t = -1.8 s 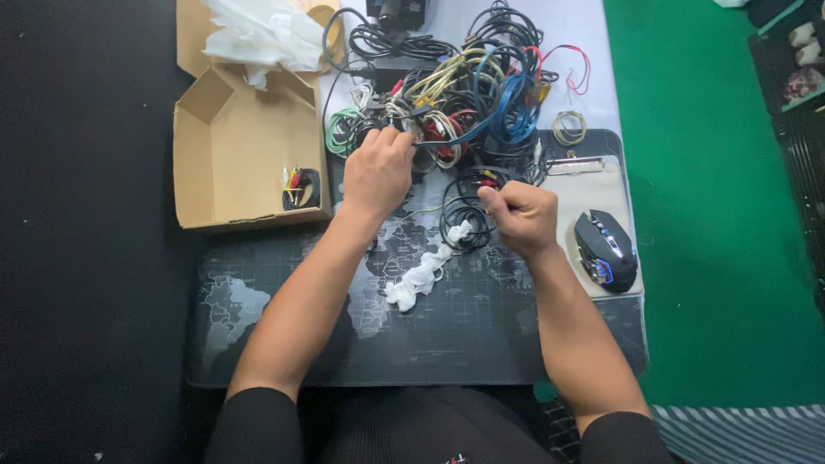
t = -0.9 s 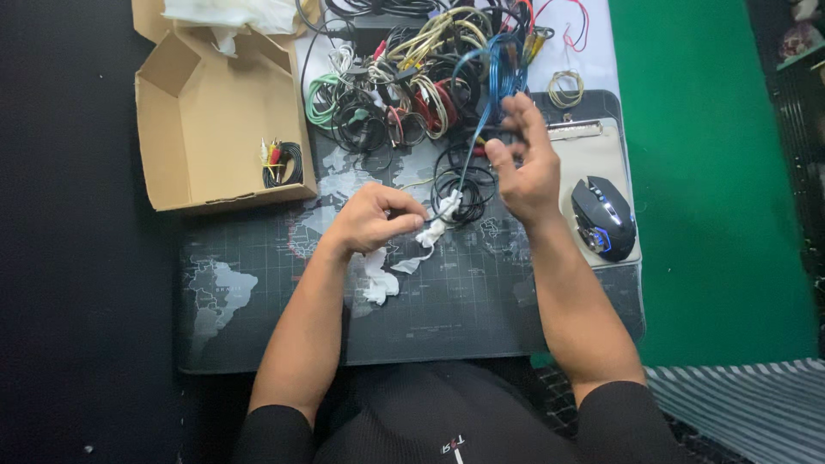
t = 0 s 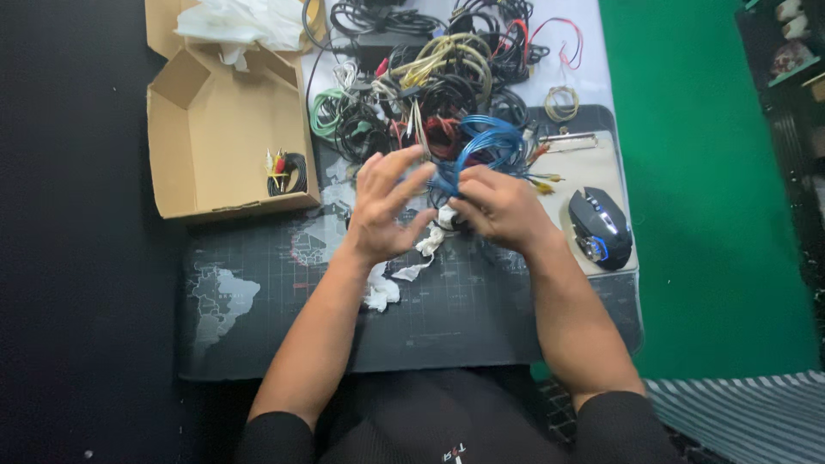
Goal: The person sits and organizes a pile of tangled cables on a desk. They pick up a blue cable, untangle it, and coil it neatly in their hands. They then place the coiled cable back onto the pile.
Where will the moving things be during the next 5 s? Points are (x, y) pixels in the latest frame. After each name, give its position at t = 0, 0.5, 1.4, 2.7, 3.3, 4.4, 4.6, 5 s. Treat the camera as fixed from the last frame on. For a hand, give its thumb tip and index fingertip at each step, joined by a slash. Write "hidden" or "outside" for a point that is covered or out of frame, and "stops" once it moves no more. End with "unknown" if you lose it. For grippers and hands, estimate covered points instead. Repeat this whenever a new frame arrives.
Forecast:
blue RCA cable: (487, 150) (461, 187) (450, 188) (451, 202) (437, 209) (456, 210) (457, 210) (451, 215)
crumpled white wrapping strip: (397, 275) (397, 275) (398, 278) (349, 170) stops
left hand: (429, 213)/(426, 170) (372, 173)/(376, 154) (423, 319)/(418, 259) (407, 203)/(411, 159) (381, 161)/(385, 148) (450, 241)/(451, 225) (461, 249)/(460, 234) (443, 244)/(448, 220)
right hand: (454, 205)/(463, 195) (518, 186)/(534, 187) (456, 239)/(460, 182) (507, 202)/(504, 176) (453, 263)/(431, 252) (514, 174)/(515, 150) (507, 178)/(515, 148) (466, 200)/(466, 193)

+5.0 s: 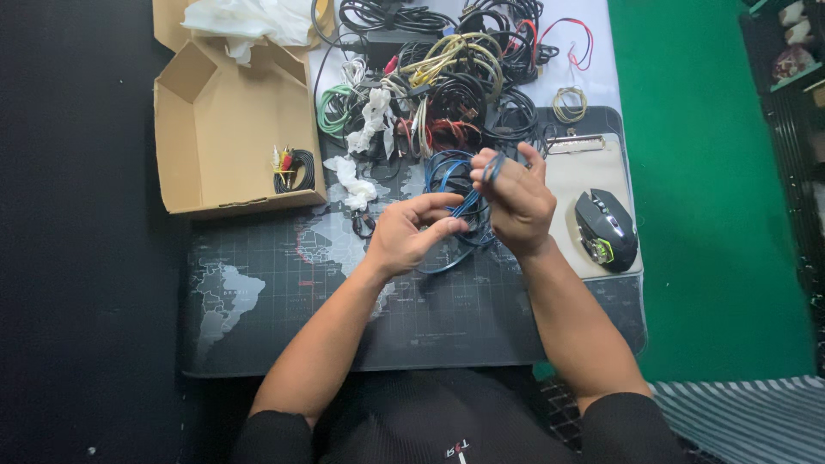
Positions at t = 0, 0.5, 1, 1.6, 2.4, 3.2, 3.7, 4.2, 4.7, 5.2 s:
blue RCA cable: (462, 196) (450, 194) (454, 188) (446, 195) (461, 195) (459, 206) (461, 197) (491, 194) (495, 204) (485, 194)
left hand: (453, 225)/(458, 202) (433, 209)/(434, 183) (440, 205)/(448, 183) (427, 196)/(424, 189) (448, 215)/(447, 191) (439, 210)/(451, 193) (445, 206)/(451, 185) (453, 210)/(454, 194) (461, 225)/(473, 226) (450, 210)/(448, 201)
right hand: (477, 180)/(478, 173) (459, 198)/(454, 187) (446, 212)/(446, 195) (452, 200)/(457, 192) (491, 186)/(486, 212) (487, 206)/(455, 219) (480, 205)/(464, 227) (579, 176)/(571, 210) (600, 177)/(584, 204) (581, 177)/(567, 205)

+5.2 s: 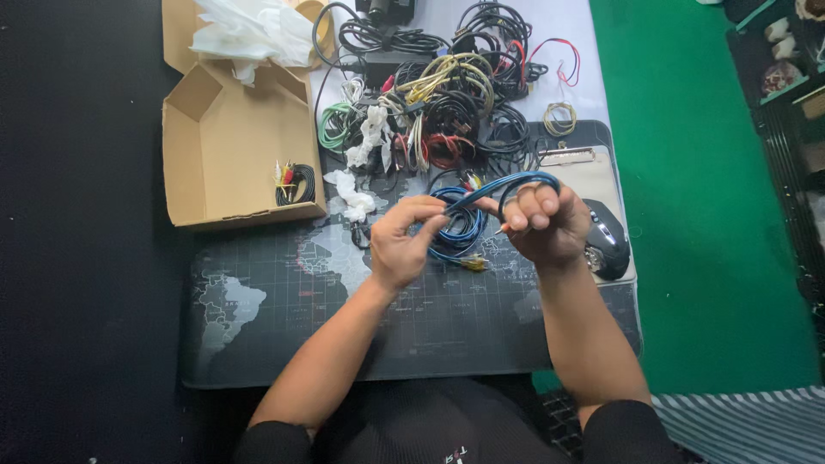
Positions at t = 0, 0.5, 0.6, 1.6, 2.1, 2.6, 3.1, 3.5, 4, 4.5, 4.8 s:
blue RCA cable: (474, 204) (481, 223) (481, 224) (470, 211) (469, 224) (421, 278) (407, 269) (390, 270) (429, 200) (433, 193) (467, 186)
left hand: (440, 220)/(439, 211) (458, 242)/(474, 233) (459, 241)/(477, 235) (459, 229)/(449, 214) (452, 227)/(463, 226) (441, 238)/(441, 241) (419, 215)/(427, 195) (391, 202)/(413, 188) (437, 281)/(428, 256) (355, 208)/(352, 199) (413, 213)/(402, 188)
right hand: (565, 186)/(553, 212) (562, 199)/(551, 224) (562, 199)/(548, 221) (515, 205)/(511, 180) (477, 198)/(473, 183) (454, 211)/(452, 204) (452, 221)/(443, 213) (439, 231)/(450, 220) (472, 201)/(482, 217) (543, 167)/(553, 203) (567, 166)/(568, 198)

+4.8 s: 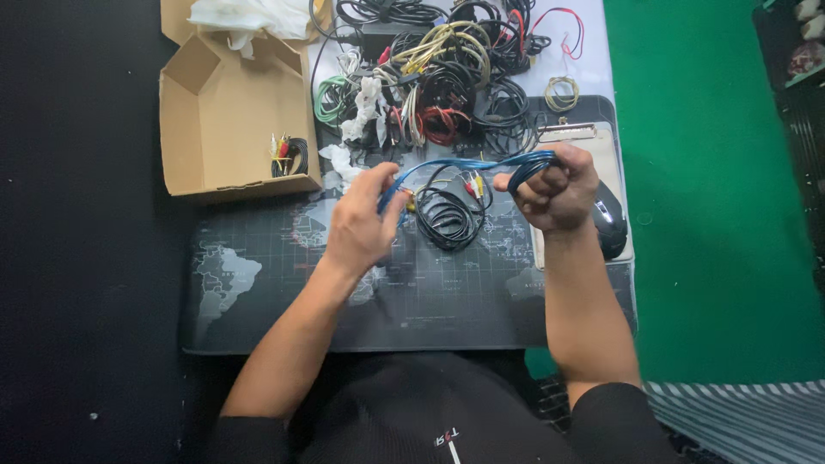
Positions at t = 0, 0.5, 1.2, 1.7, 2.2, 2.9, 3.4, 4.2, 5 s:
blue RCA cable: (464, 165) (471, 169) (489, 160) (456, 155) (441, 163) (445, 168) (446, 168) (444, 174) (450, 149)
left hand: (407, 192)/(396, 166) (396, 157)/(399, 183) (466, 179)/(467, 156) (441, 170)/(445, 160) (421, 169)/(426, 153) (427, 177)/(430, 158) (430, 180)/(430, 160) (427, 181)/(430, 162) (437, 190)/(433, 155)
right hand: (569, 145)/(569, 180) (590, 140)/(581, 175) (529, 146)/(517, 188) (496, 149)/(468, 168) (459, 174)/(451, 144) (464, 177)/(467, 140) (456, 183)/(459, 145) (460, 179)/(452, 164) (474, 158)/(465, 149)

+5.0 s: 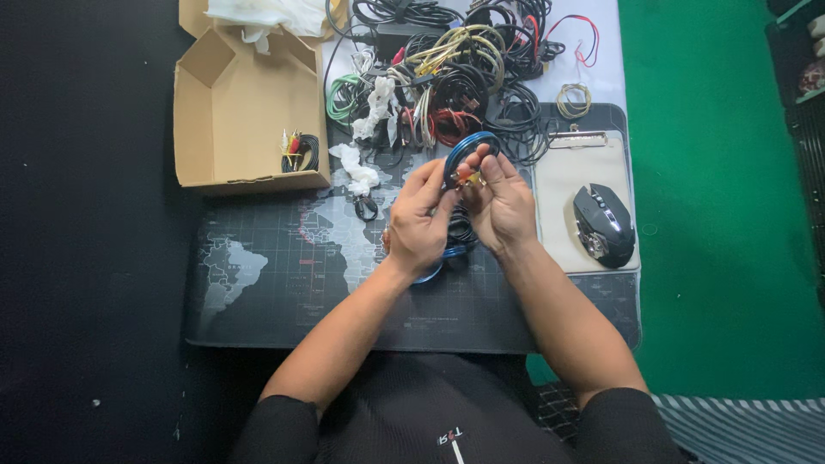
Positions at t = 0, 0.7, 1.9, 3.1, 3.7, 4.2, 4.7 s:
blue RCA cable: (469, 152) (469, 150) (453, 183) (465, 183) (473, 187) (450, 196) (450, 189)
left hand: (456, 192)/(454, 157) (467, 173)/(463, 150) (451, 201)/(455, 178) (458, 208)/(458, 176) (458, 212)/(460, 192) (438, 212)/(440, 194) (439, 197)/(435, 185)
right hand: (492, 161)/(483, 153) (476, 170)/(470, 158) (465, 195)/(462, 182) (483, 177)/(477, 175) (492, 193)/(489, 187) (458, 202)/(464, 165) (451, 187)/(454, 187)

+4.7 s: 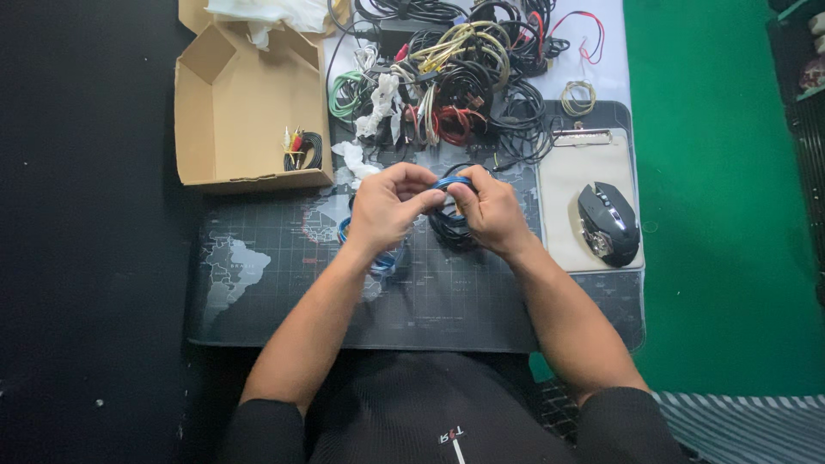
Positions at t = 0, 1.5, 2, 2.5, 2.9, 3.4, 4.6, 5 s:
blue RCA cable: (450, 187) (459, 164) (457, 162) (458, 164) (457, 164) (459, 163) (471, 145) (468, 153)
left hand: (439, 196)/(435, 183) (428, 194)/(435, 171) (424, 191)/(431, 168) (411, 189)/(420, 170) (410, 186)/(418, 168) (410, 186)/(419, 168) (444, 198)/(442, 179) (454, 192)/(449, 174)
right hand: (451, 185)/(454, 185) (485, 168)/(478, 168) (483, 164)/(476, 165) (481, 169)/(476, 166) (482, 167)/(475, 166) (480, 169)/(473, 165) (486, 168)/(483, 158) (474, 175)/(472, 165)

